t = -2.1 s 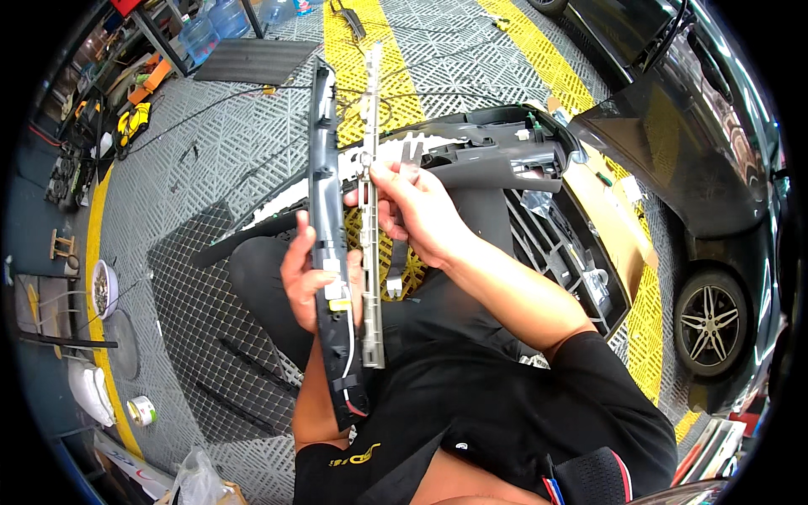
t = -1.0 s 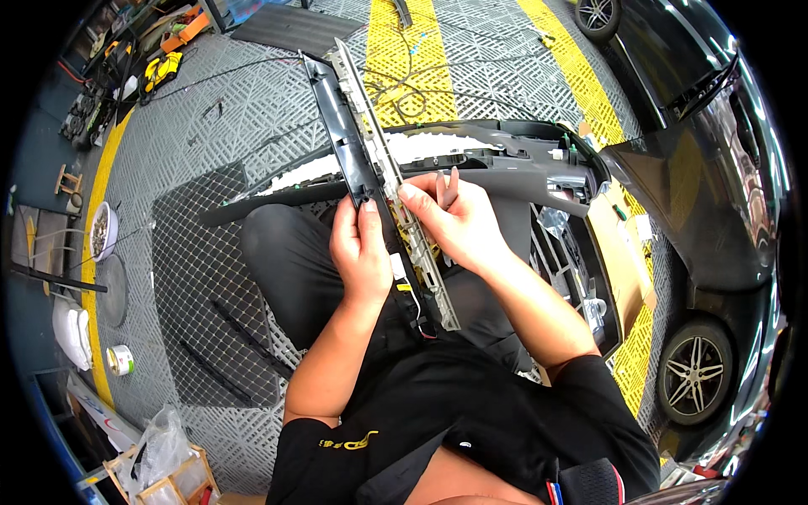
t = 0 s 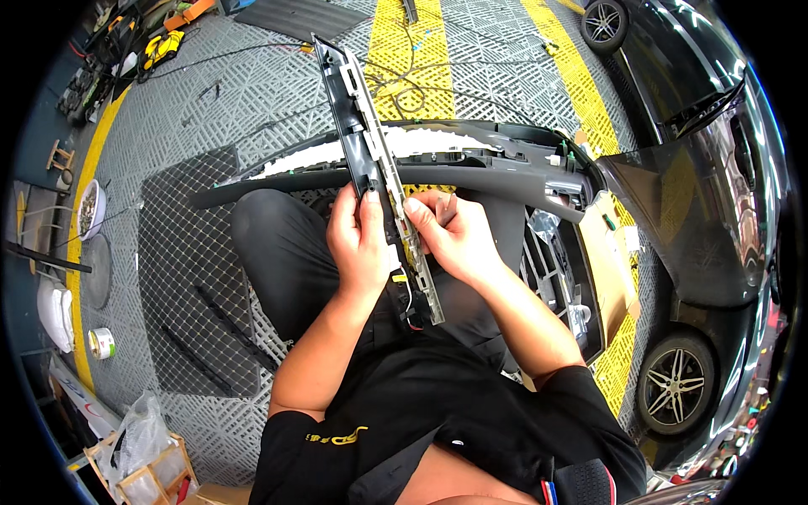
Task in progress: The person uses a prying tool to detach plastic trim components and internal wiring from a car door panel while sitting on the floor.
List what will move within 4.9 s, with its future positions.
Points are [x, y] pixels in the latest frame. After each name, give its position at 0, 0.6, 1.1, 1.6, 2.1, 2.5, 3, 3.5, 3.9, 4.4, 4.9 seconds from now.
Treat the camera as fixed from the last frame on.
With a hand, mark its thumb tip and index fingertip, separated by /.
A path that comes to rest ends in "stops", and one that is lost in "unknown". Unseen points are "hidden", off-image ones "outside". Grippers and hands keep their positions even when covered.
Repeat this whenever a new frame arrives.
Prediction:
black trim strip with wire: [365, 179] [368, 180] [370, 172] [384, 186] [391, 200] [409, 218] [423, 224] [390, 189] [366, 195] [369, 206] [366, 215]
silver plastic trim strip: [393, 187] [395, 193] [391, 181] [408, 189] [412, 203] [430, 215] [450, 222] [411, 192] [385, 196] [392, 210] [388, 217]
forked metal pry tool: [444, 215] [444, 215] [438, 211] [461, 188] [462, 202] [495, 183] [501, 146] [469, 207] [441, 233] [445, 242] [438, 257]
left hand: [371, 194]/[375, 186] [371, 197]/[371, 180] [392, 193]/[384, 181] [412, 214]/[401, 194] [418, 222]/[411, 190] [439, 230]/[422, 210] [453, 245]/[435, 231] [416, 204]/[411, 198] [358, 160]/[375, 157] [391, 205]/[386, 199] [395, 235]/[388, 225]
right hand: [408, 207]/[411, 209] [408, 209]/[417, 225] [403, 211]/[420, 221] [414, 179]/[404, 168] [413, 195]/[408, 187] [452, 172]/[436, 155] [462, 107]/[442, 128] [428, 198]/[416, 185] [399, 235]/[392, 230] [405, 236]/[401, 237] [400, 264]/[394, 260]

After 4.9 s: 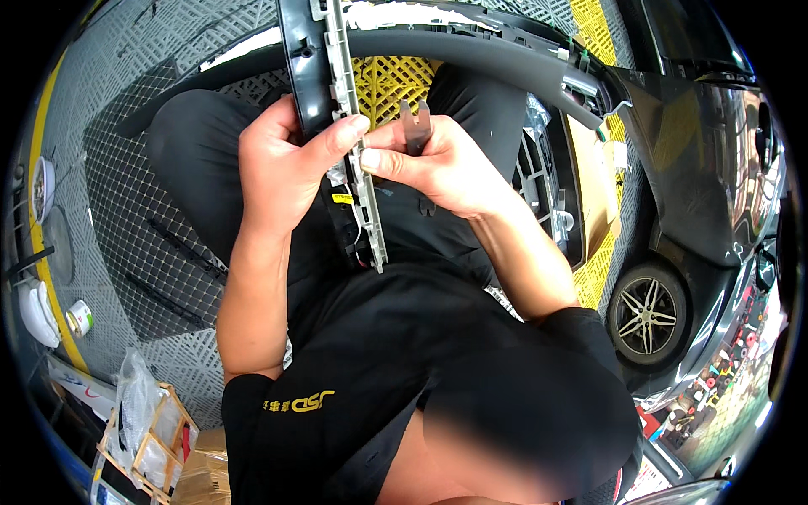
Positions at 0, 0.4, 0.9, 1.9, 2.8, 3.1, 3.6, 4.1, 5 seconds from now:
black trim strip with wire: [312, 95] [270, 88] [285, 118] [275, 143] [250, 127] [187, 104] [180, 107] [177, 111] [232, 126]
silver plastic trim strip: [345, 95] [300, 84] [315, 115] [290, 122] [261, 102] [198, 77] [201, 78] [195, 79] [245, 96]
forked metal pry tool: [419, 149] [399, 146] [390, 165] [388, 168] [374, 181] [370, 174] [365, 172] [388, 162] [436, 198]
left hand: [356, 119]/[346, 106] [299, 82]/[301, 72] [328, 118]/[321, 112] [236, 49]/[243, 49] [218, 46]/[207, 38] [210, 61]/[202, 57] [172, 81]/[203, 57] [127, 140]/[212, 48] [189, 84]/[220, 57]
right hand: [364, 160]/[355, 154] [351, 183]/[347, 161] [345, 199]/[357, 202] [343, 204]/[350, 201] [336, 200]/[341, 169] [342, 182]/[353, 165] [352, 184]/[364, 168] [349, 177]/[373, 156] [382, 190]/[393, 178]

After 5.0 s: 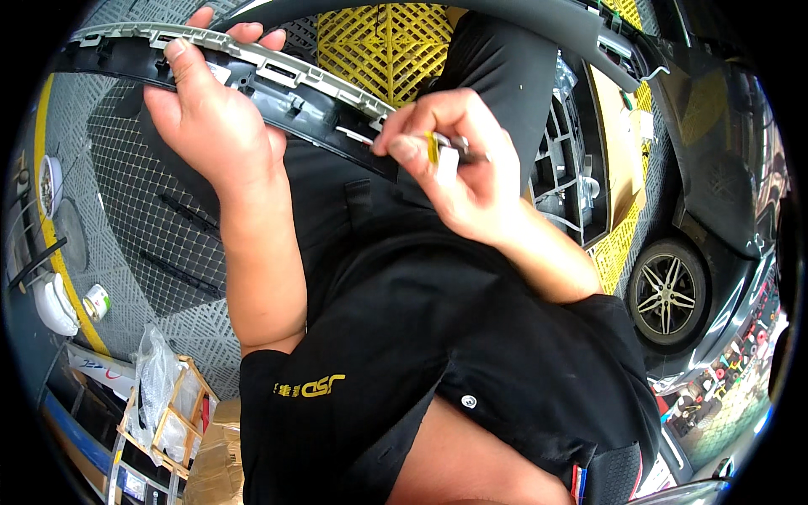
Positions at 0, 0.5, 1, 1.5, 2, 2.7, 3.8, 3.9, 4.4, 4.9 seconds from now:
black trim strip with wire: [227, 86] [253, 91] [244, 92] [172, 114] [208, 83] [208, 70] [352, 18] [354, 17] outside [350, 9]
silver plastic trim strip: [240, 53] [266, 66] [262, 68] [192, 88] [225, 52] [221, 40] [398, 16] [401, 17] outside [397, 6]
forked metal pry tool: [465, 154] [498, 232] [499, 300] [568, 206] [438, 119] [426, 125] [470, 24] [477, 29] [518, 17] [503, 11]
left hand: [175, 48]/[209, 17] [200, 47]/[243, 17] [178, 52]/[218, 21] [73, 102]/[119, 35] [134, 38]/[174, 11] [288, 48]/[261, 35] [427, 114]/[394, 76] [433, 118]/[402, 77] [451, 165]/[401, 59] [421, 56]/[380, 28]
right hand: [401, 145]/[414, 131] [421, 222]/[440, 203] [423, 331]/[440, 284] [584, 260]/[510, 209] [375, 140]/[360, 129] [354, 137]/[349, 123] [409, 10]/[375, 40] [418, 15]/[381, 42] outside outside

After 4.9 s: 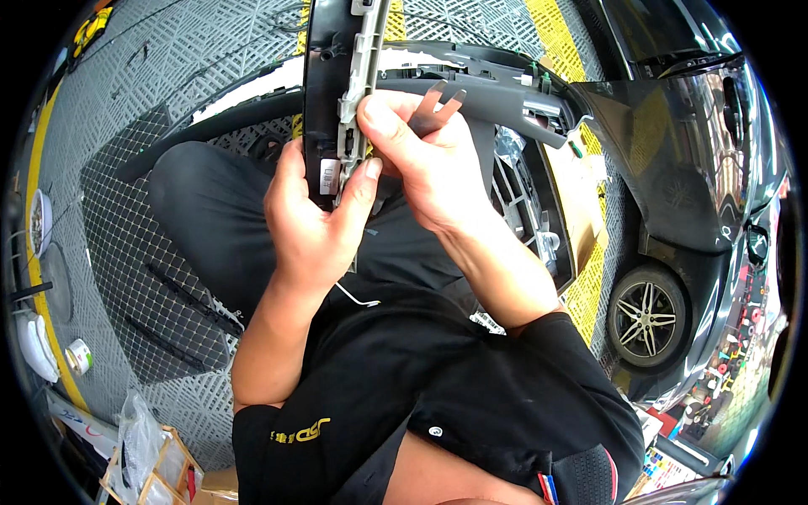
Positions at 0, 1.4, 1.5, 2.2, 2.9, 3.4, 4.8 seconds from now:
black trim strip with wire: [323, 126] [370, 110] [369, 106] [184, 213] [218, 197] [215, 196] [187, 207]
silver plastic trim strip: [355, 126] [413, 110] [413, 107] [185, 239] [220, 173] [216, 170] [187, 177]
forked metal pry tool: [425, 124] [531, 58] [532, 56] [397, 260] [413, 215] [404, 205] [505, 190]
left hand: [373, 163]/[344, 140] [400, 179]/[361, 138] [399, 176]/[359, 134] [60, 225]/[79, 194] [90, 172]/[124, 140] [117, 158]/[127, 136] [94, 181]/[99, 167]
right hand: [364, 111]/[337, 109] outside outside [344, 284]/[329, 225] [354, 220]/[351, 198] [347, 212]/[342, 189] [449, 172]/[459, 121]

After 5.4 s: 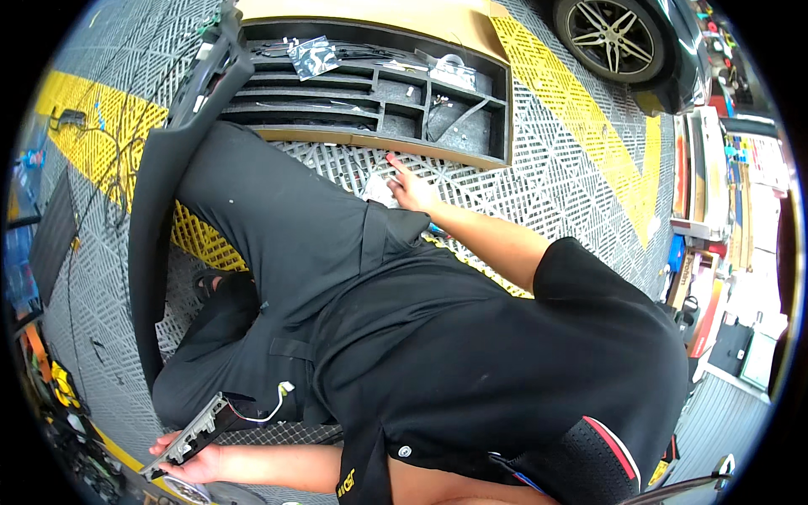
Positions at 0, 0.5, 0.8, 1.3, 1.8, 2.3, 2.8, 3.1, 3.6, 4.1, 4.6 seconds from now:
black trim strip with wire: [199, 442] [209, 444] [216, 471] [194, 457] [198, 414] [175, 386] [119, 194] [387, 12] [388, 108] stops
silver plastic trim strip: [188, 433] [194, 441] [197, 467] [177, 450] [182, 404] [165, 380] [120, 173] [389, 5] [390, 102] stops
black car door panel: [164, 177] [164, 177] [164, 177] [164, 177] [164, 177] [164, 177] [164, 177] [171, 170] [98, 179] [100, 197] [109, 239]
left hand: [162, 464]/[152, 450] [175, 482]/[164, 470] outside outside/[143, 493] [168, 454]/[146, 433] [166, 406]/[152, 392] [145, 330]/[110, 325] [153, 307]/[130, 309] [72, 334]/[55, 339] [61, 337]/[44, 342] [76, 337]/[59, 353]
right hand: [389, 185]/[393, 184] [393, 196]/[395, 186] [343, 138]/[335, 129] outside [201, 319]/[175, 320] [229, 324]/[188, 311] [187, 249]/[158, 187] [454, 83]/[460, 57] [433, 145]/[438, 124] [386, 70]/[391, 66] [392, 54]/[391, 46]

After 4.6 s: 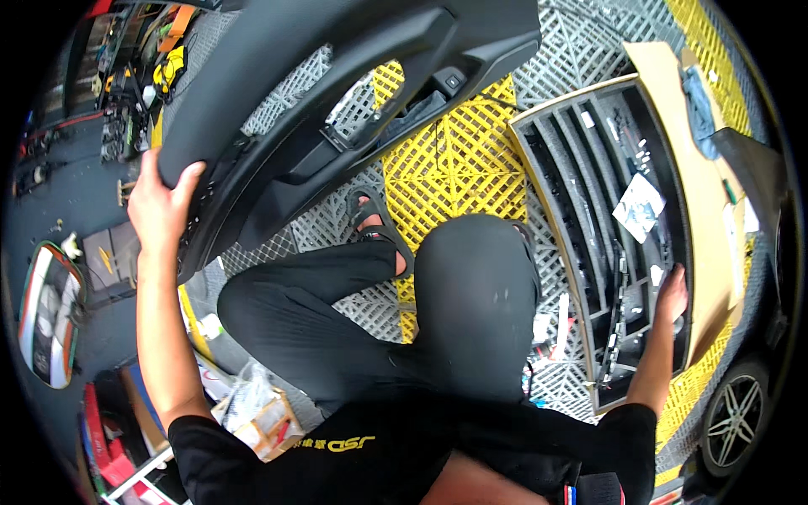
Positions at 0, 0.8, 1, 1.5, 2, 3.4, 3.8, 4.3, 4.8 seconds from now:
black car door panel: [335, 107] [121, 339] [120, 426] [149, 263] [129, 244] [361, 356] [374, 367] [386, 370] [382, 359]
thin tool with black and yellow handle: hidden [577, 266] [531, 104] hidden hidden hidden [363, 427] [361, 430] [355, 427]
right hand: [672, 275]/[680, 269] [524, 301]/[497, 251] [498, 159]/[463, 115] unknown

